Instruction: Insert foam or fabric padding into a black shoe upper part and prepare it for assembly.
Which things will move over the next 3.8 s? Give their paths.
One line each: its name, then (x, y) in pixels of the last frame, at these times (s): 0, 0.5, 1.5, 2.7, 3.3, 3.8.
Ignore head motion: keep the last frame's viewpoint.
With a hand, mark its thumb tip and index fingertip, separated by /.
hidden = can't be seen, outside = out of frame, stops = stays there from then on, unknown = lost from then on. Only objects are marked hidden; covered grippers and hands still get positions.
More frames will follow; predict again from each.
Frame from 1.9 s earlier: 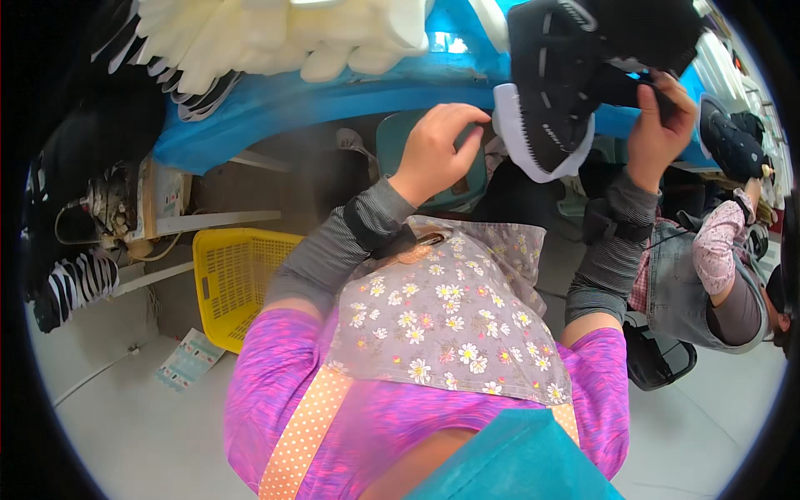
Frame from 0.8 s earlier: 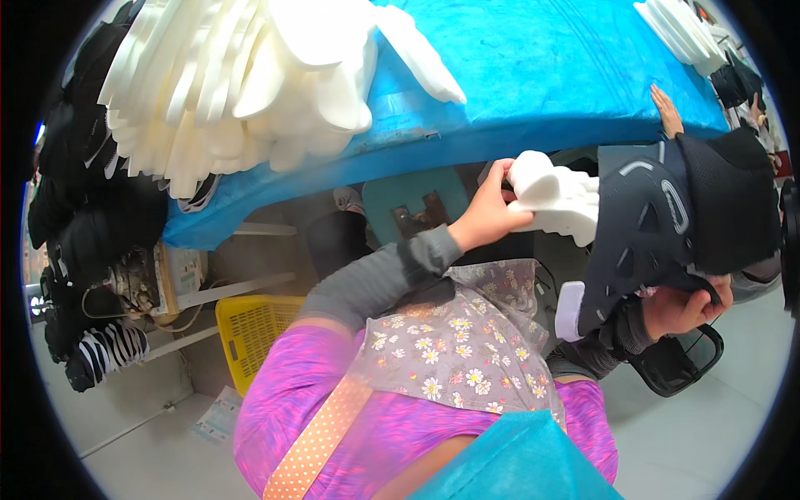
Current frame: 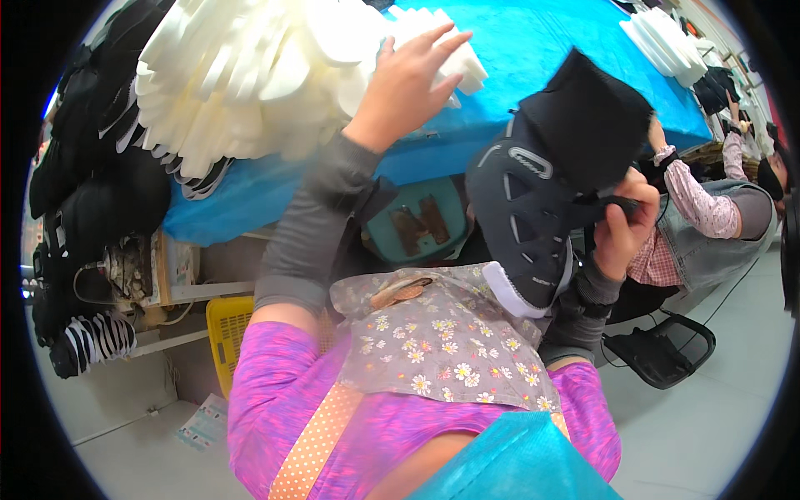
black shoe upper with white trim: (552, 175) (463, 188) (464, 216) (391, 190) (401, 209) (409, 215)
small stack of white foam pads: (444, 47) (410, 60) stops
left hand: (452, 87)/(466, 42) (417, 201)/(430, 152) (447, 314)/(465, 308) (394, 228)/(393, 207) (401, 209)/(394, 192) (408, 197)/(404, 186)
right hand: (606, 207)/(626, 195) (511, 222)/(528, 203) (507, 265)/(498, 245) (438, 217)/(420, 194) (422, 199)/(419, 195) (416, 192)/(411, 193)

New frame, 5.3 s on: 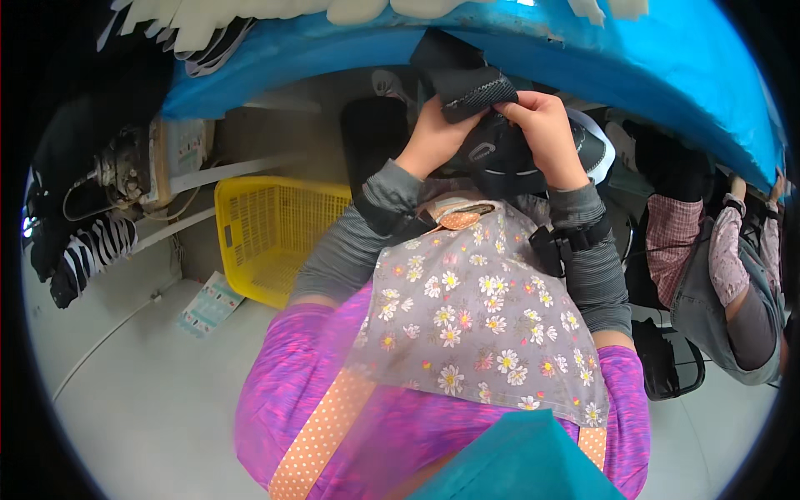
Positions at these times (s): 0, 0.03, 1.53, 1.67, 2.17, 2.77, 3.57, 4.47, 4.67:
left hand: (485, 109)/(486, 91) (485, 109)/(486, 91) (495, 105)/(486, 86) (496, 101)/(487, 82) (488, 101)/(480, 85) (486, 102)/(480, 86) (485, 104)/(479, 88) (484, 100)/(476, 93) (471, 106)/(467, 87)
right hand: (500, 105)/(492, 105) (500, 106)/(492, 105) (508, 96)/(495, 95) (504, 92)/(492, 92) (497, 88)/(488, 94) (494, 91)/(494, 106) (493, 90)/(496, 102) (515, 87)/(513, 89) (574, 134)/(581, 125)

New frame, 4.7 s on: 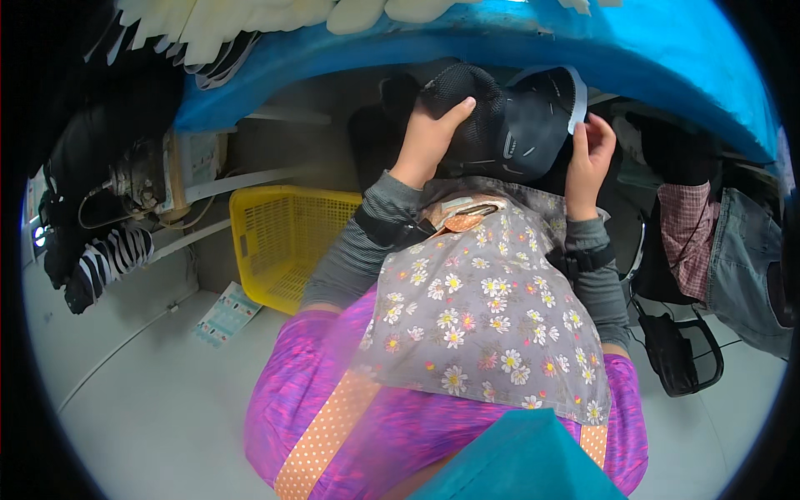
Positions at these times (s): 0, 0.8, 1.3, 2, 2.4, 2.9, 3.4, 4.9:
left hand: (469, 103)/(464, 86) (448, 97)/(427, 98) (424, 96)/(429, 99) (428, 54)/(415, 78) (423, 29)/(418, 42) (392, 62)/(408, 79) (475, 71)/(463, 73) (513, 64)/(488, 70)
right hand: (573, 124)/(580, 115) (522, 149)/(508, 131) (532, 151)/(512, 136) (523, 155)/(514, 133) (518, 156)/(507, 134) (523, 155)/(510, 135) (531, 149)/(522, 120) (520, 149)/(506, 132)

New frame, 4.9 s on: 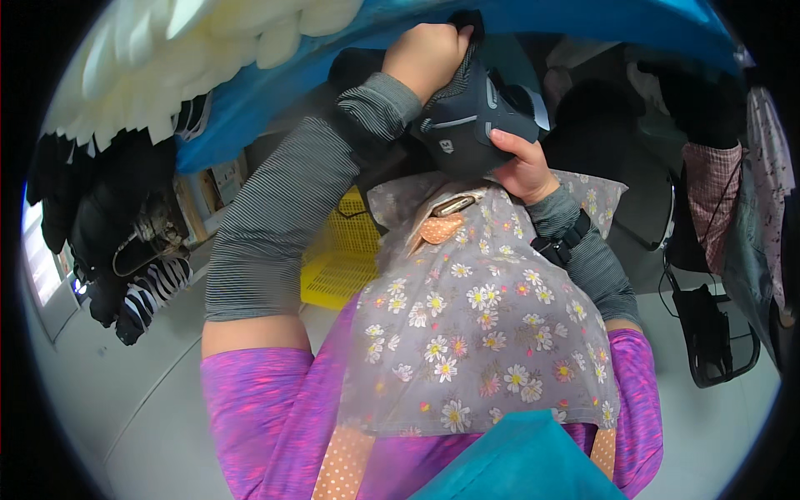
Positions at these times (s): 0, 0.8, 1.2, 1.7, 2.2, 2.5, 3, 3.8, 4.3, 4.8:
left hand: (470, 33)/(448, 46) (459, 29)/(435, 42) (466, 30)/(441, 45) (452, 28)/(430, 48) (460, 25)/(440, 42) (446, 28)/(429, 46) (452, 28)/(435, 48) (450, 33)/(437, 55) (441, 36)/(424, 57) (425, 26)/(422, 50)
right hand: (496, 132)/(478, 114) (488, 130)/(473, 112) (492, 137)/(470, 121) (488, 134)/(470, 117) (499, 131)/(479, 118) (496, 133)/(475, 113) (498, 130)/(477, 118) (497, 132)/(476, 120) (499, 128)/(478, 116) (473, 146)/(467, 121)

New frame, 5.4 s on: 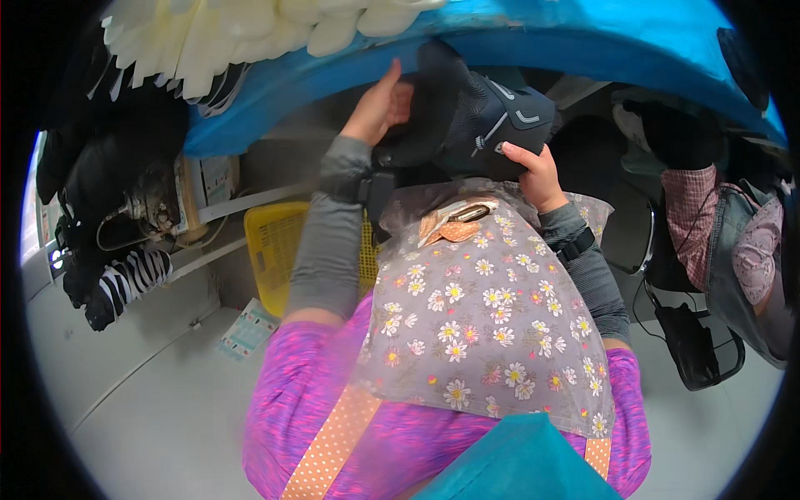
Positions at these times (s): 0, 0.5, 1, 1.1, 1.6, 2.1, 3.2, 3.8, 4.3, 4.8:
black shoe upper with white trim: (485, 115) (494, 117) (491, 123) (489, 125) (483, 126) (488, 128) (485, 128) (488, 131) (487, 133) (480, 123)
left hand: (408, 69)/(422, 92) (454, 64)/(440, 69) (486, 63)/(464, 74) (486, 61)/(466, 76) (475, 59)/(452, 77) (474, 56)/(457, 76) (473, 55)/(450, 76) (474, 61)/(455, 78) (469, 63)/(451, 79) (433, 60)/(443, 82)

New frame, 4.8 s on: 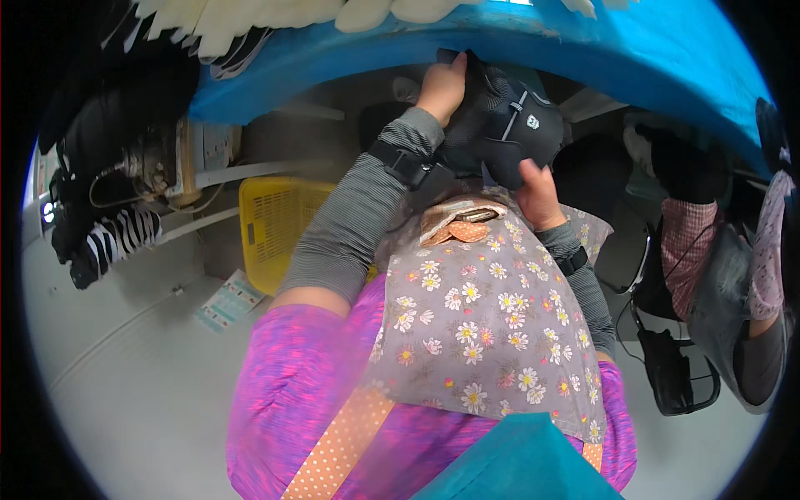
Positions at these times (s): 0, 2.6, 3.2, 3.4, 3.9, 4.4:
black shoe upper with white trim: (500, 125) (503, 133) (505, 142) (503, 144) (505, 147) (502, 154)
left hand: (462, 56)/(468, 79) (510, 70)/(496, 67) (527, 70)/(499, 77) (514, 70)/(492, 77) (520, 68)/(491, 75) (514, 77)/(493, 83)
right hand: (526, 155)/(513, 137) (545, 140)/(517, 127) (558, 138)/(526, 122) (552, 136)/(522, 124) (552, 141)/(524, 128) (546, 141)/(518, 129)

